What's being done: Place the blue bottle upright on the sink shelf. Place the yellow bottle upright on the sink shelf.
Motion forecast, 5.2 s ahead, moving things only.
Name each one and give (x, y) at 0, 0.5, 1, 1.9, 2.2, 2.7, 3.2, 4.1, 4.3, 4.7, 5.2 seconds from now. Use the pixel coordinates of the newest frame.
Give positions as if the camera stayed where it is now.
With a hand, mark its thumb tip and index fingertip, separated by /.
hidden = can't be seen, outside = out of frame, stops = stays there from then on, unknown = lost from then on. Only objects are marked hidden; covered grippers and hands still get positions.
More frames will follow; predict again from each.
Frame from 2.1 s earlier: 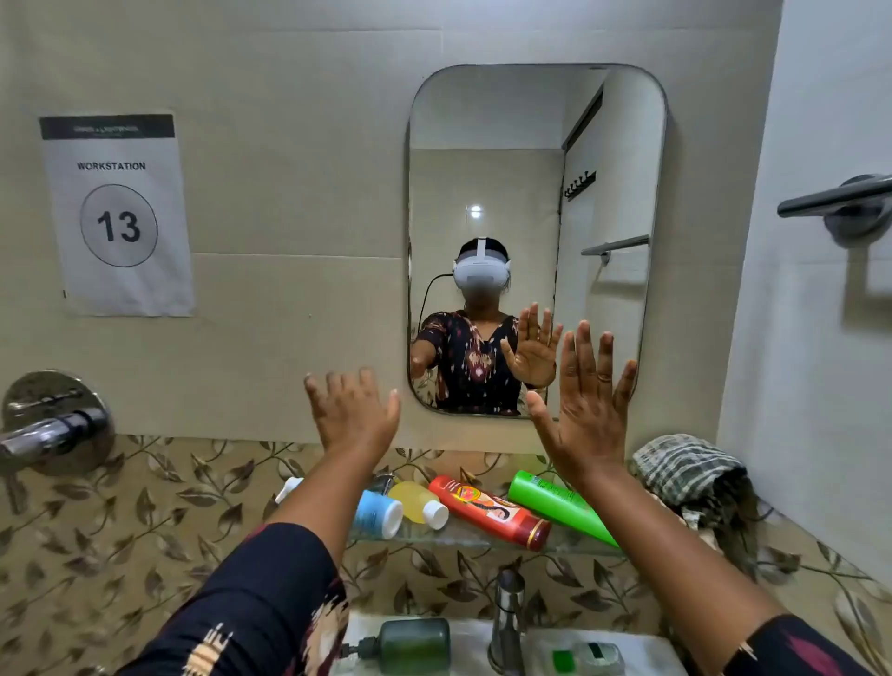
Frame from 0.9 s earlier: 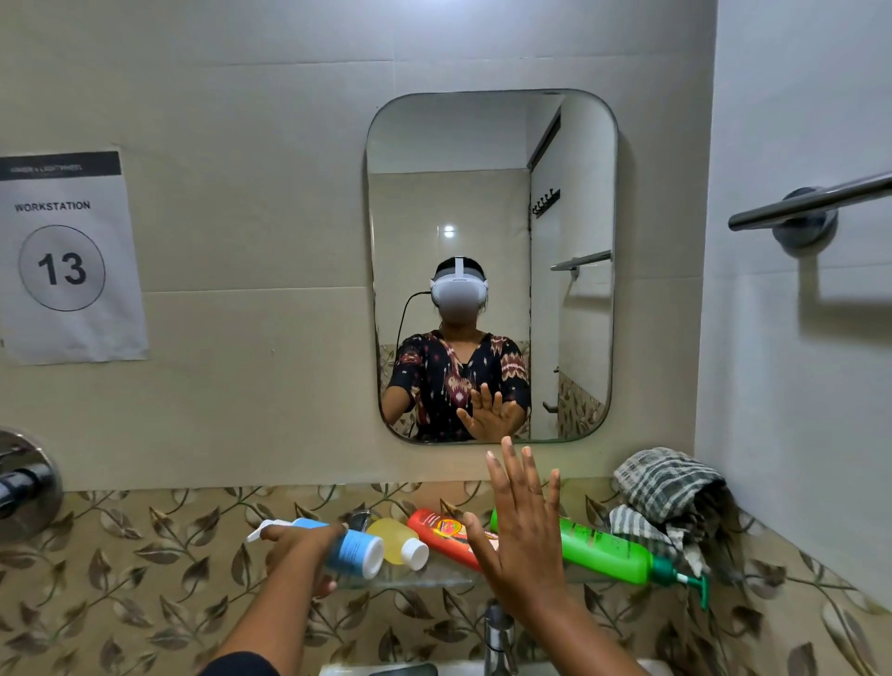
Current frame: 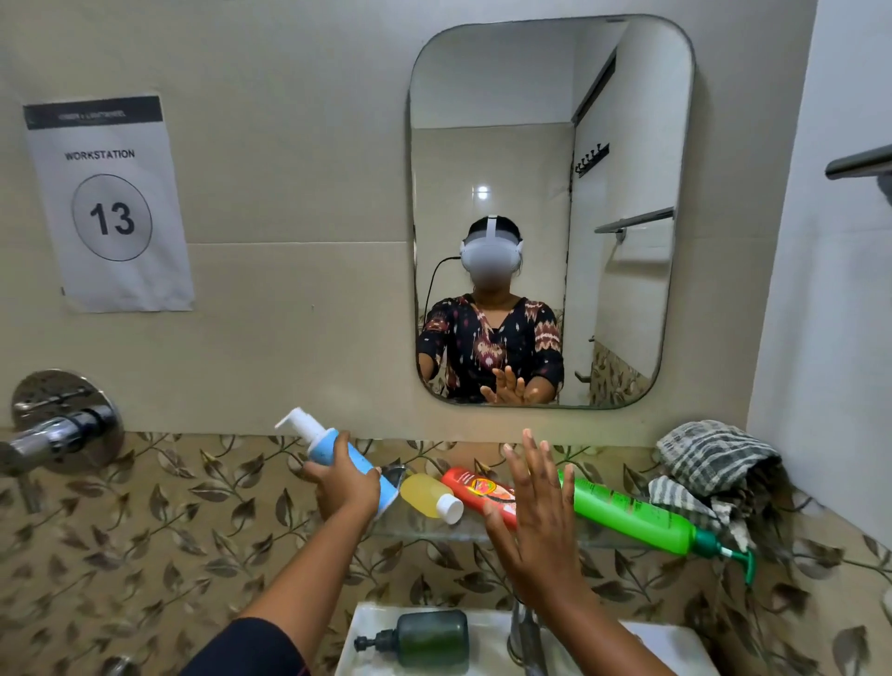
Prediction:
blue pump bottle: (344, 459) (359, 444) (361, 445) (361, 460) stops
yellow squeeze bottle: (429, 496) (429, 496) (429, 496) (429, 496) (426, 491) (418, 480) (410, 468) stops
left hand: (375, 471)/(347, 436) (375, 489)/(373, 435) (394, 498)/(385, 435) unknown
right hand: (488, 498)/(506, 444) (494, 513)/(506, 462) (505, 513)/(510, 475) unknown

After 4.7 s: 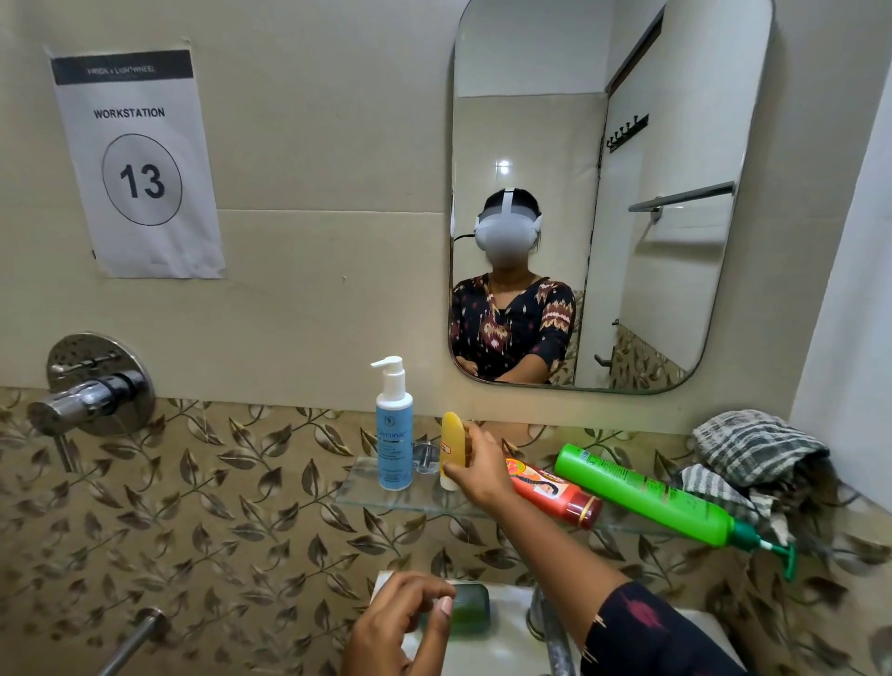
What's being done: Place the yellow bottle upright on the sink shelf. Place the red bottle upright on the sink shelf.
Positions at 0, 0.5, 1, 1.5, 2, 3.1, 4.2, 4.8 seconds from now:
red shampoo bottle: (548, 491) (548, 491) (548, 491) (548, 491) (548, 491) (565, 482) (576, 496) (585, 485)
left hand: (452, 608)/(460, 595) (443, 616)/(451, 594) (444, 612)/(452, 603) (460, 618)/(460, 607) (462, 629)/(470, 577) (560, 599)/(570, 594) (566, 596)/(576, 587) (564, 563)/(532, 471)
right hand: (444, 466)/(460, 424) (422, 463)/(461, 438) (424, 472)/(458, 440) (429, 475)/(459, 449) (534, 483)/(546, 458) (582, 535)/(584, 505) (619, 529)/(613, 492) (624, 467)/(598, 436)

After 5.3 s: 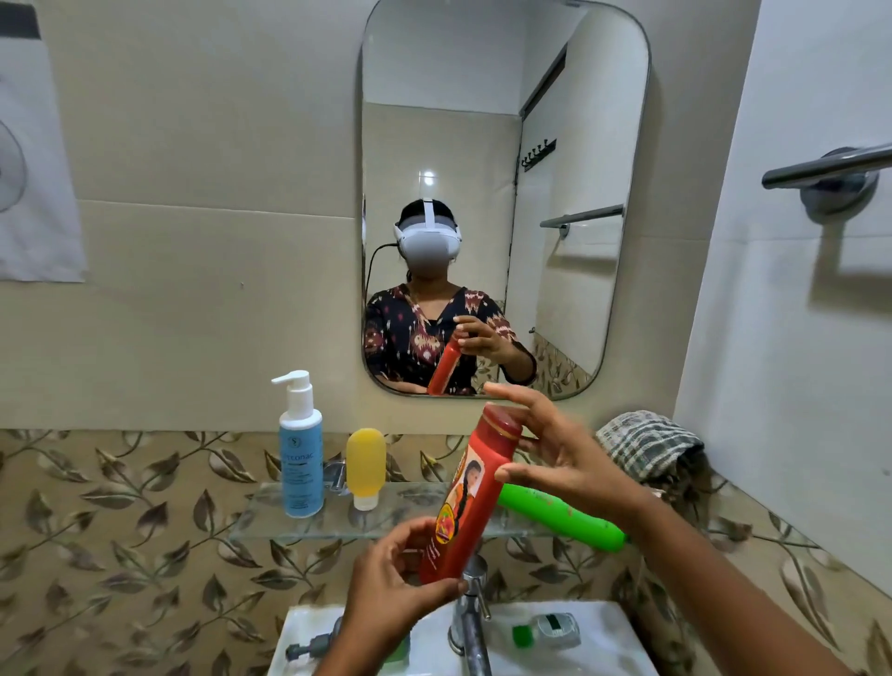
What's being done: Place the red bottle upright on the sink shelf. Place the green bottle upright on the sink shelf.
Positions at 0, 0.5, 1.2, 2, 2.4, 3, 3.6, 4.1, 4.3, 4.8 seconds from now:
red shampoo bottle: (470, 498) (447, 483) (432, 444) stops
large green pump bottle: (564, 517) (564, 517) (564, 517) (564, 517) (564, 517) (533, 497) (541, 505) (567, 442) (548, 435) (531, 431)
left hand: (470, 606)/(446, 533) (476, 573)/(431, 526) unknown
right hand: (490, 475)/(484, 392) (449, 474)/(473, 431) (442, 459)/(438, 429) (444, 455)/(440, 428) (442, 455)/(447, 419) (523, 508)/(543, 465) (545, 536)/(545, 472) (572, 442)/(530, 414) (553, 430)/(508, 419) (587, 451)/(539, 446)

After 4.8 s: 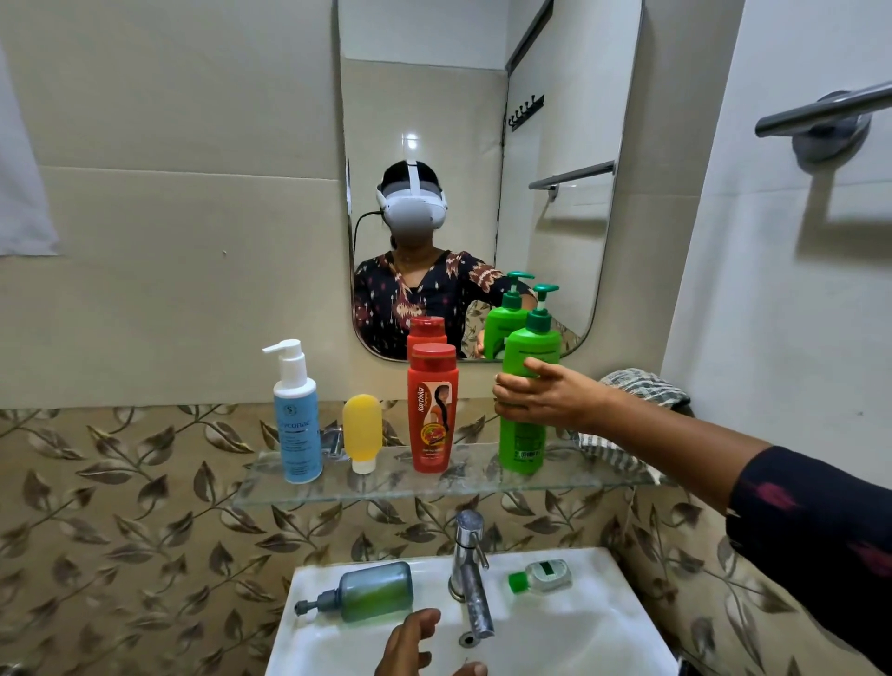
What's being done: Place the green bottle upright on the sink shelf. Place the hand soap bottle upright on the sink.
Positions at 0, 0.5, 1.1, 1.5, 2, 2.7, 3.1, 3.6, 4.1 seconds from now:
translucent hand soap dispenser: (368, 591) (368, 591) (368, 591) (368, 591) (368, 591) (357, 590) (342, 577) (357, 567) (356, 568)
left hand: (448, 617)/(442, 612) (463, 628)/(445, 612) (494, 666)/(448, 622) (493, 666)/(452, 624) (465, 675)/(429, 632) outside/(352, 669) outside/(347, 651) outside/(338, 648) outside/(340, 652)
right hand: (581, 409)/(534, 405) (570, 405)/(516, 397) (568, 402)/(514, 398) (565, 397)/(509, 399) (509, 436)/(488, 428) (362, 603)/(343, 565) (343, 603)/(344, 552) (346, 585)/(372, 522) (338, 587)/(369, 536)

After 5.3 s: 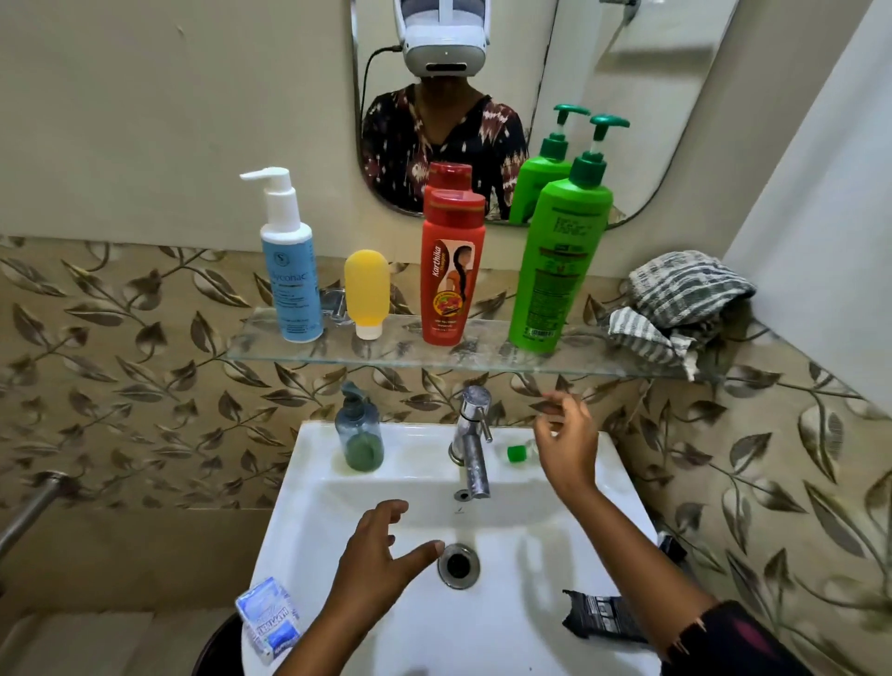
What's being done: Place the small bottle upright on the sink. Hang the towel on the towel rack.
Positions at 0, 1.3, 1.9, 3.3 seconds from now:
small clear bottle with green cap: (524, 452) (543, 438) (536, 436) (560, 444)
left hand: (438, 538)/(410, 499) (421, 548)/(390, 512) (429, 551)/(397, 514) (523, 583)/(476, 520)
right hand: (544, 419)/(541, 395) (532, 454)/(540, 433) (532, 459)/(537, 433) (745, 309)/(745, 313)

